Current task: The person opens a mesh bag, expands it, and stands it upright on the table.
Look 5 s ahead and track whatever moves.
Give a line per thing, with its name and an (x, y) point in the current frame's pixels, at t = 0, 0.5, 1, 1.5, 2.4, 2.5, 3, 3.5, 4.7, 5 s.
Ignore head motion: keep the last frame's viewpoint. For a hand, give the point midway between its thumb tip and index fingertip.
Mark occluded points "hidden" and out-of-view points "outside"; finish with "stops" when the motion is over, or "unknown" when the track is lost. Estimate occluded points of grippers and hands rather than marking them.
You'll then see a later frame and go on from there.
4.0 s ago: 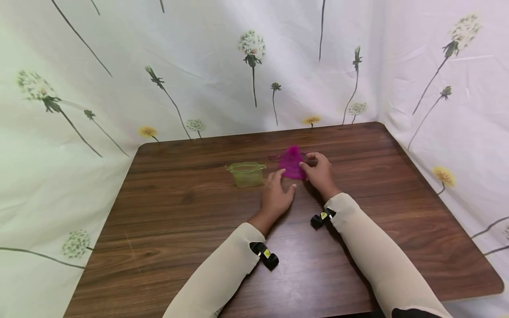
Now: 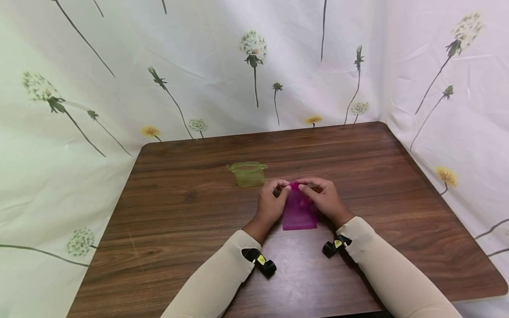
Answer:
magenta mesh drawstring bag: (299, 208) (306, 209) (304, 212) (305, 213) (303, 220) (303, 219) (307, 219) (303, 219) (302, 199) (300, 190)
left hand: (280, 186) (280, 189) (279, 191) (284, 192) (280, 196) (278, 196) (283, 197) (278, 195) (280, 185) (275, 179)
right hand: (288, 185) (294, 184) (292, 188) (292, 189) (294, 192) (299, 190) (298, 191) (303, 193) (302, 175) (301, 171)

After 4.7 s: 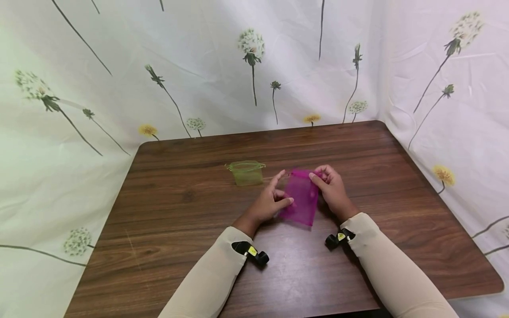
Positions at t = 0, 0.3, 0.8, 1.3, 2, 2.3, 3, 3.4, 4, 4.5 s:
magenta mesh drawstring bag: (301, 198) (298, 189) (301, 182) (297, 179) (296, 179) (291, 177) (294, 177) (297, 178) stops
right hand: (300, 175) (300, 170) (304, 168) (301, 172) (289, 185) (289, 191) (293, 187) (293, 189) (293, 188) (297, 190)

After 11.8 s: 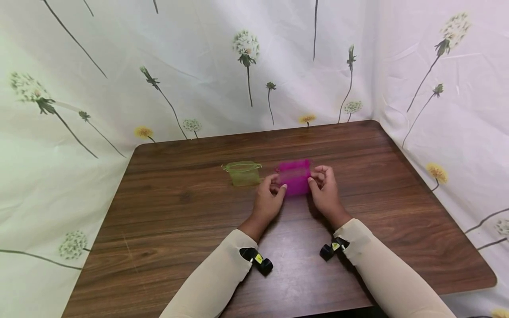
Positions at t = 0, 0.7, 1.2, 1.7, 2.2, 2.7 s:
right hand: (302, 174) (299, 171) (295, 168) (291, 169) (291, 172) (290, 174)

